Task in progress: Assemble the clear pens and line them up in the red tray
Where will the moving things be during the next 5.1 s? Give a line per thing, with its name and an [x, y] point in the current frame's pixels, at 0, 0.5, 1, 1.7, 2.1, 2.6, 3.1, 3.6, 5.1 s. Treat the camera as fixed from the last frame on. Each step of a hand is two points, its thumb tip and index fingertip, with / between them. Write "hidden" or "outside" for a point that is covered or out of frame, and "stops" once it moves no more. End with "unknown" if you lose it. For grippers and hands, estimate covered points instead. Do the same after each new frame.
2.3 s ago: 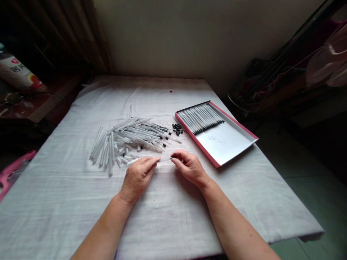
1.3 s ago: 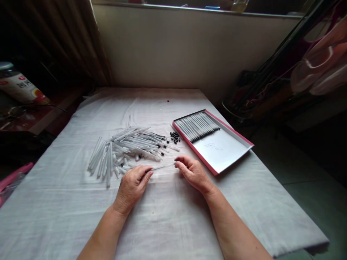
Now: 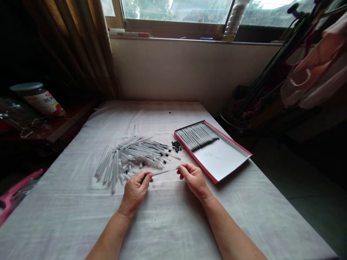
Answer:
clear pen with black tip: [164, 172] [166, 176] [213, 127] [211, 126] [184, 148] [182, 169] [177, 172] [176, 166] [173, 175]
small clear pen cap: hidden hidden hidden hidden hidden hidden hidden [145, 165] [160, 177]
left hand: [152, 175]/[152, 176] [154, 177]/[154, 172] [151, 174]/[151, 169] [151, 175]/[152, 171] [149, 175]/[151, 171] [114, 169]/[115, 164] [134, 179]/[134, 176] [147, 165]/[148, 163] [161, 179]/[162, 174]
right hand: [178, 166]/[178, 171] [176, 178]/[174, 178] [217, 132]/[218, 133] [214, 129]/[215, 129] [194, 147]/[195, 148] [194, 162]/[192, 164] [189, 165]/[188, 166] [189, 168]/[184, 166] [186, 172]/[183, 172]

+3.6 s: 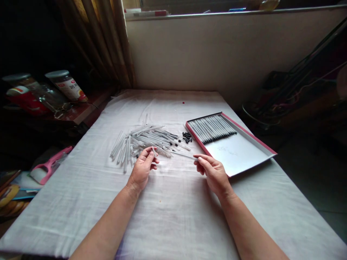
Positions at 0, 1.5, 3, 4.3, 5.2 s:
clear pen with black tip: [184, 155] [180, 164] [230, 119] [228, 124] [228, 124]
small clear pen cap: [154, 151] [167, 164] hidden hidden hidden
left hand: [156, 152]/[156, 150] [168, 166]/[170, 162] [167, 162]/[168, 159] stops
right hand: [198, 158]/[193, 157] [194, 163]/[190, 162] [236, 122]/[237, 123] [188, 141]/[186, 141] [184, 148]/[186, 147]

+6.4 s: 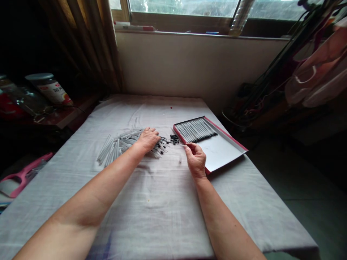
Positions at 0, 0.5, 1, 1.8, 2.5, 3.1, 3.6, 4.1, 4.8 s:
thin black ink refill: [181, 145] [190, 144] [175, 151] [163, 157] hidden hidden hidden hidden hidden
left hand: [155, 140]/[158, 142] [153, 137]/[155, 140] [144, 164]/[146, 160] [148, 167]/[153, 161] [143, 163]/[145, 162] [142, 163]/[144, 161] [143, 163]/[145, 161] [144, 165]/[146, 163] [145, 166]/[147, 163]
right hand: [186, 146]/[186, 144] [200, 141]/[199, 142] [192, 144]/[190, 145] [167, 156]/[164, 152] [169, 146]/[166, 142] [163, 153]/[162, 153] [162, 153]/[162, 152] [167, 157]/[166, 154] [166, 159]/[164, 157]

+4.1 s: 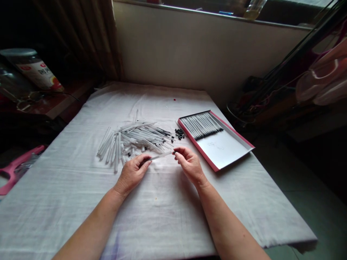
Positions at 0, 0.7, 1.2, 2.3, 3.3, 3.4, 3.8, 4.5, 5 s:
clear pen barrel: [160, 156] [161, 157] [162, 159] [162, 158] [164, 157] [164, 157] [163, 157] [164, 158] [168, 158]
small black pen tip: [173, 153] [172, 154] [173, 157] [175, 156] [178, 155] [178, 155] [177, 155] [178, 156] [182, 154]
right hand: [175, 154]/[173, 150] [174, 155]/[171, 153] [174, 156]/[172, 158] [176, 157]/[173, 154] [180, 153]/[178, 160] [179, 154]/[176, 155] [179, 154]/[177, 155] [178, 155]/[179, 158] [181, 150]/[183, 157]

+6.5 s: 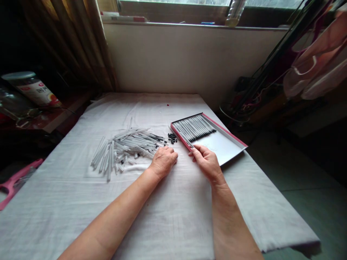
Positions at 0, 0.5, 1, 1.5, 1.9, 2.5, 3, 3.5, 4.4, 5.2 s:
clear pen barrel: [184, 140] [165, 157] [156, 164] [156, 165] [155, 165] [209, 117] [208, 119] [210, 120] [209, 123] [209, 123]
clear pen barrel: hidden hidden hidden hidden hidden hidden hidden hidden [150, 158] [152, 168]
small clear pen cap: [154, 158] [143, 157] [142, 160] [145, 161] [145, 162] hidden hidden hidden hidden hidden
left hand: [177, 160]/[176, 160] [143, 155]/[143, 152] [146, 158]/[145, 157] [150, 161]/[149, 160] [150, 161]/[149, 160] [146, 157]/[146, 154] [146, 157]/[147, 155] [146, 157]/[148, 155] [148, 166]/[152, 170] [147, 170]/[147, 167]
right hand: [191, 148]/[189, 147] [172, 163]/[167, 161] [164, 168]/[161, 169] [162, 170]/[158, 173] [161, 169]/[158, 175] [215, 122]/[214, 122] [211, 120]/[211, 121] [217, 124]/[215, 123] [157, 161]/[157, 157] [159, 171]/[158, 171]

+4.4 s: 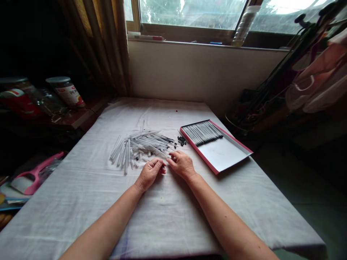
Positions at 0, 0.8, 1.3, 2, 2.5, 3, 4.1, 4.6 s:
clear pen barrel: [162, 156] [165, 164] [159, 165] [157, 161] [159, 160] [160, 162] [161, 159] [165, 161]
thin black ink refill: hidden hidden [171, 156] [180, 152] [177, 154] [177, 156] hidden hidden
left hand: [165, 160]/[166, 166] [161, 166]/[161, 163] [156, 169]/[157, 165] [153, 165]/[156, 160] [155, 164]/[158, 159] [156, 165]/[160, 160] [155, 164]/[158, 161] [157, 166]/[161, 161]
right hand: [168, 159]/[168, 156] [171, 168]/[170, 168] [173, 163]/[172, 157] [192, 148]/[190, 149] [194, 146]/[194, 148] [193, 146]/[191, 149] [176, 150]/[175, 150] [174, 158]/[174, 156]

